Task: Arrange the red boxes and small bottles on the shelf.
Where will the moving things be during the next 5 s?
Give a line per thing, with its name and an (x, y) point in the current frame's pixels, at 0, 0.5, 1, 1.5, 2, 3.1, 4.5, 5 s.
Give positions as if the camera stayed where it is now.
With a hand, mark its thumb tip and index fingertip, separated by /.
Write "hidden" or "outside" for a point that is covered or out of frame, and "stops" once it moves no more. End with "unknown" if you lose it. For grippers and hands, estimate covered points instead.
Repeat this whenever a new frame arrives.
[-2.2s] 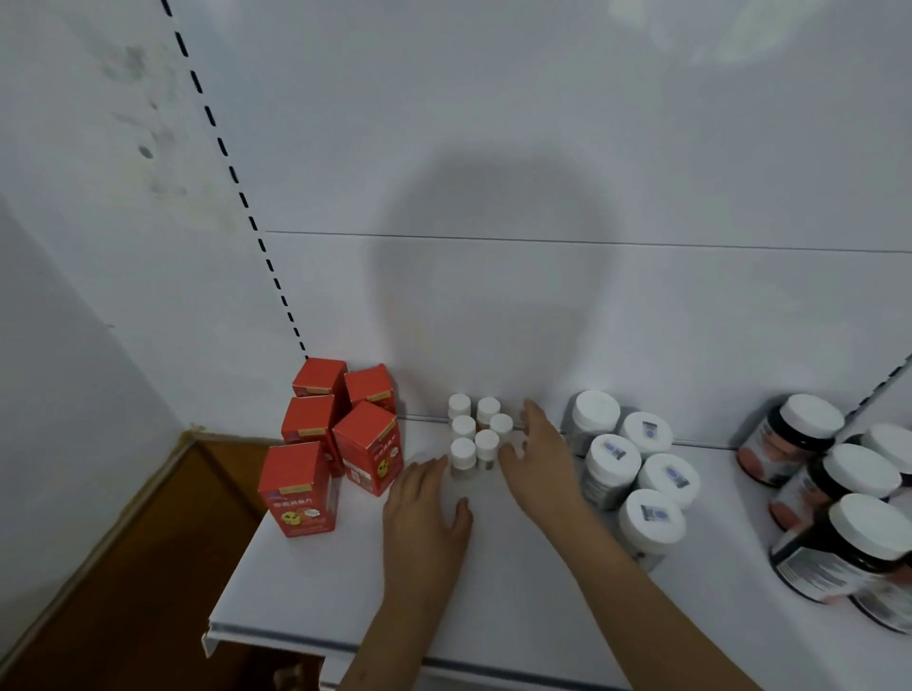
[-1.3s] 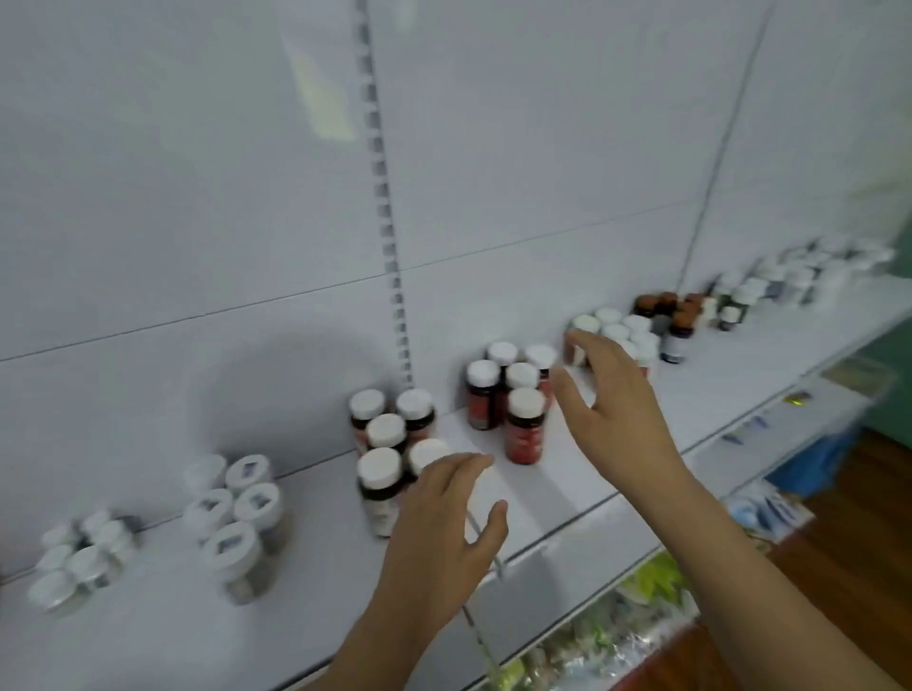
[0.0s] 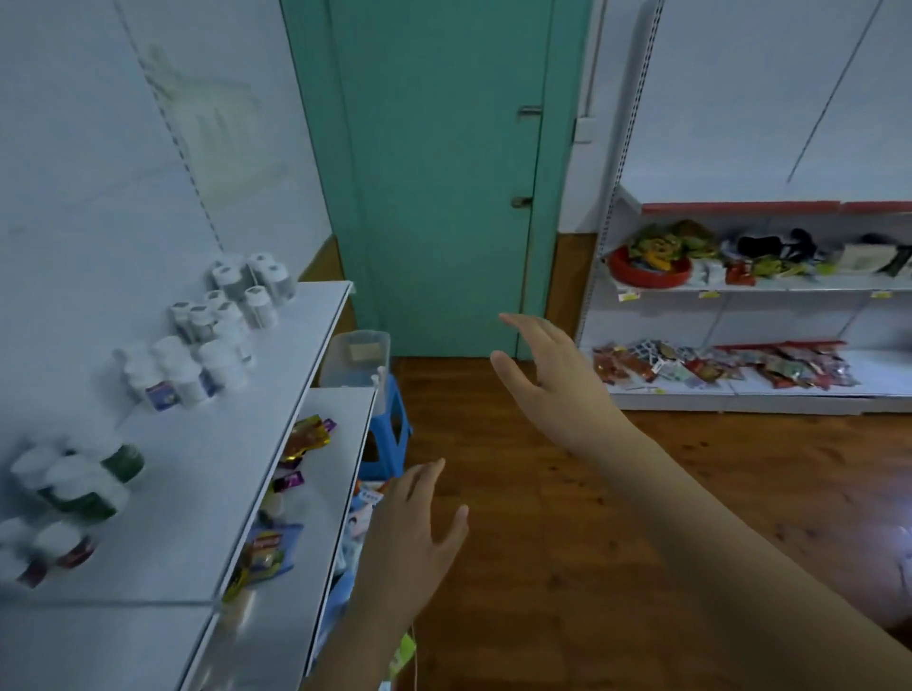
small white bottle with yellow label: hidden hidden hidden hidden (358, 298) (380, 387) (315, 255) (333, 175)
small white bottle with yellow label: hidden hidden hidden hidden (374, 377) (374, 377) (307, 246) (313, 148)
left hand: (466, 503)/(443, 458) (470, 339)/(453, 320) (440, 276)/(426, 268) (386, 259)/(375, 260) (354, 289)/(343, 311) (372, 386)/(377, 396) (317, 255)/(311, 257) (332, 186)/(325, 180)
right hand: (492, 349)/(504, 306) (484, 242)/(487, 231) (447, 198)/(447, 194) (371, 200)/(369, 200) (329, 256)/(324, 260) (376, 373)/(366, 377) (312, 248)/(302, 245) (316, 157)/(308, 144)

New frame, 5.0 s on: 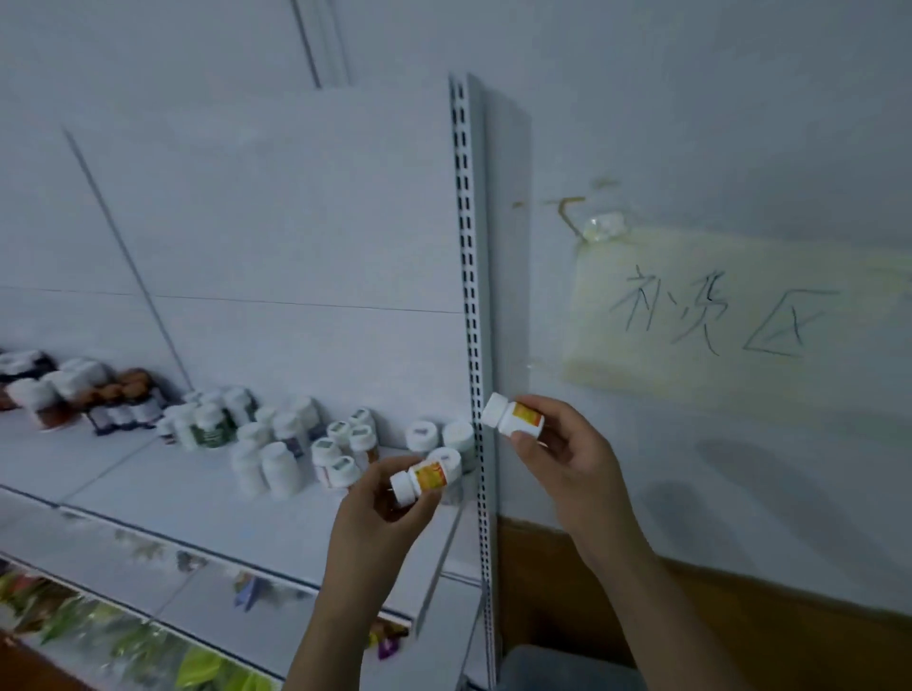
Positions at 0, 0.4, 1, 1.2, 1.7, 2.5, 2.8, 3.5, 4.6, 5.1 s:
small white bottle with yellow label: (420, 480) (155, 598) outside outside outside outside outside outside outside outside
small white bottle with yellow label: (513, 417) (272, 489) outside outside outside outside outside outside outside outside
left hand: (437, 494)/(429, 472) (190, 610)/(175, 576) outside outside outside outside outside outside outside outside
right hand: (514, 436)/(514, 403) (257, 517)/(266, 478) outside outside outside outside outside outside outside outside

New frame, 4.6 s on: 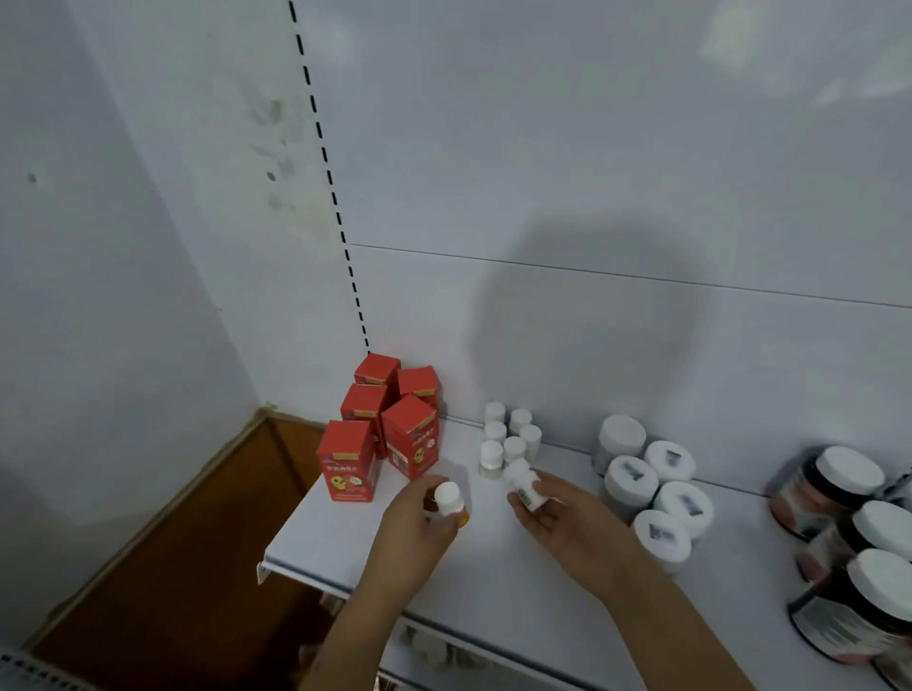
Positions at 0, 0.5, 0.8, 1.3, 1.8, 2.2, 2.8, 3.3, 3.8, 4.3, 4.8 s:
small white bottle with yellow label: (450, 502) (473, 424) (478, 430) (475, 434) (475, 434) hidden hidden hidden hidden hidden hidden
left hand: (462, 514)/(458, 487) (478, 432)/(480, 408) (471, 444)/(474, 407) (469, 501)/(471, 456) outside outside unknown
right hand: (529, 485)/(520, 476) (521, 488)/(526, 461) (506, 496)/(522, 478) (534, 521)/(542, 486) outside unknown

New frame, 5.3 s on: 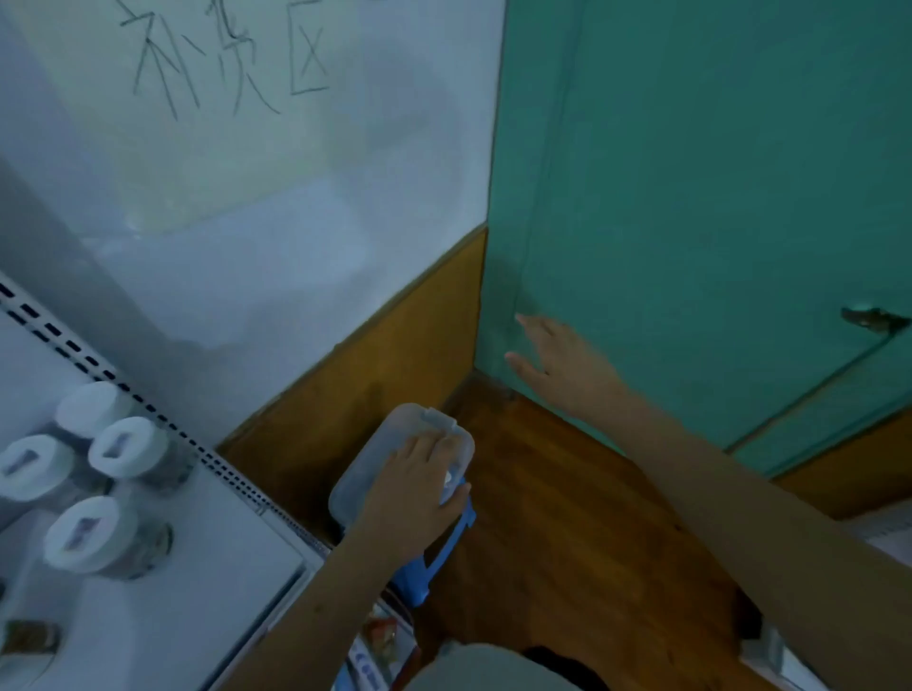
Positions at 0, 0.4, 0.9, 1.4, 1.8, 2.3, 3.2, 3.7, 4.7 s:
small white bottle with dark red label: (380, 485) (380, 485) (380, 485) (380, 485) (377, 487) (395, 482) (256, 339) (136, 666) hidden
small white bottle with dark red label: hidden (444, 476) (444, 476) (444, 476) (443, 485) (431, 468) (307, 252) (190, 404) hidden
left hand: (468, 477)/(460, 434) (420, 409)/(398, 383) (396, 449)/(372, 461) (400, 489)/(380, 504) (384, 473)/(379, 487) (396, 477)/(394, 474) (266, 328)/(252, 319) (161, 607)/(102, 603) unknown
right hand: (508, 351)/(522, 312) (411, 310)/(412, 289) (402, 405)/(399, 395) (438, 470)/(437, 462) (444, 489)/(441, 481) (433, 469)/(427, 473) (311, 267)/(293, 245) (199, 441)/(129, 398) unknown

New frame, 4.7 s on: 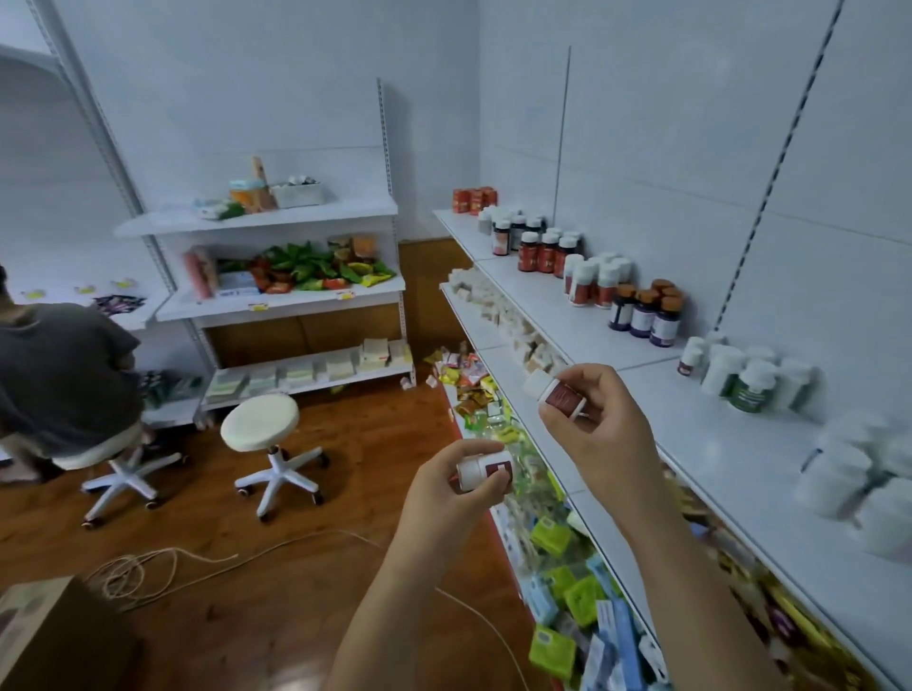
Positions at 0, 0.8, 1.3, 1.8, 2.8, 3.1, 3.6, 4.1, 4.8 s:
small white bottle with dark red label: (486, 472) (535, 308) (605, 317) (658, 338) (670, 344) (670, 344) hidden hidden hidden
small white bottle with dark red label: (557, 395) (601, 275) (709, 266) (726, 312) (707, 319) hidden hidden hidden hidden
left hand: (511, 472)/(506, 447) (550, 317)/(549, 310) (610, 331)/(613, 321) (656, 348)/(663, 344) (647, 342)/(666, 328) (610, 308)/(625, 297) (521, 268)/(526, 255) (450, 231)/(451, 219) (436, 211)/(436, 202)
right hand: (539, 406)/(559, 377) (595, 282)/(598, 259) (711, 281)/(720, 266) (731, 322)/(732, 321) (734, 295)/(740, 306) (671, 230)/(683, 230) (532, 208)/(544, 201) (458, 181)/(469, 177) (444, 172)/(452, 168)

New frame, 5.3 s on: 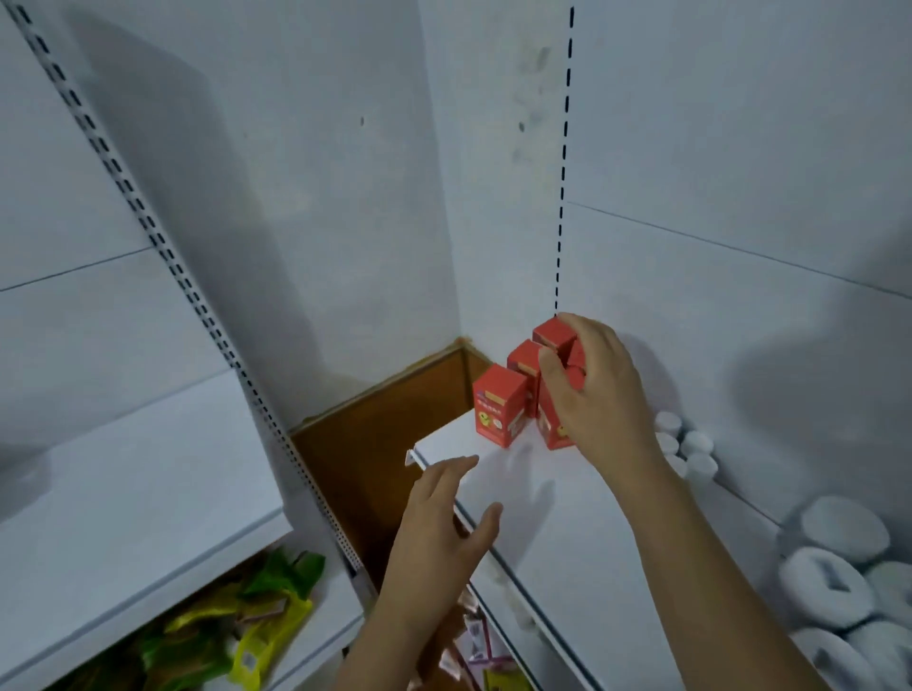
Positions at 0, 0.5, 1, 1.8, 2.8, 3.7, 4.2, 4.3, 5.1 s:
red box: (556, 336) (556, 336) (554, 329) (551, 332) (535, 322) stops
red box: (585, 361) (585, 361) (584, 355) (582, 349) (557, 335) stops
red box: (556, 417) (556, 417) (556, 417) (556, 417) (556, 417) (554, 377) (552, 372) (550, 370) (541, 367)
left hand: (504, 501)/(488, 451) (512, 312)/(510, 284) (561, 342)/(549, 337) (547, 324)/(553, 348) (511, 332)/(523, 321) (519, 357)/(536, 331) (518, 386)/(538, 360) (520, 385)/(539, 360) (483, 397)/(501, 389)
right hand: (546, 347)/(558, 318) (570, 306)/(600, 293) (567, 347)/(590, 349) (566, 336)/(579, 346) (557, 377)/(592, 362) (534, 369)/(567, 381) (527, 383)/(559, 354) (525, 379)/(559, 356) (514, 430)/(545, 399)

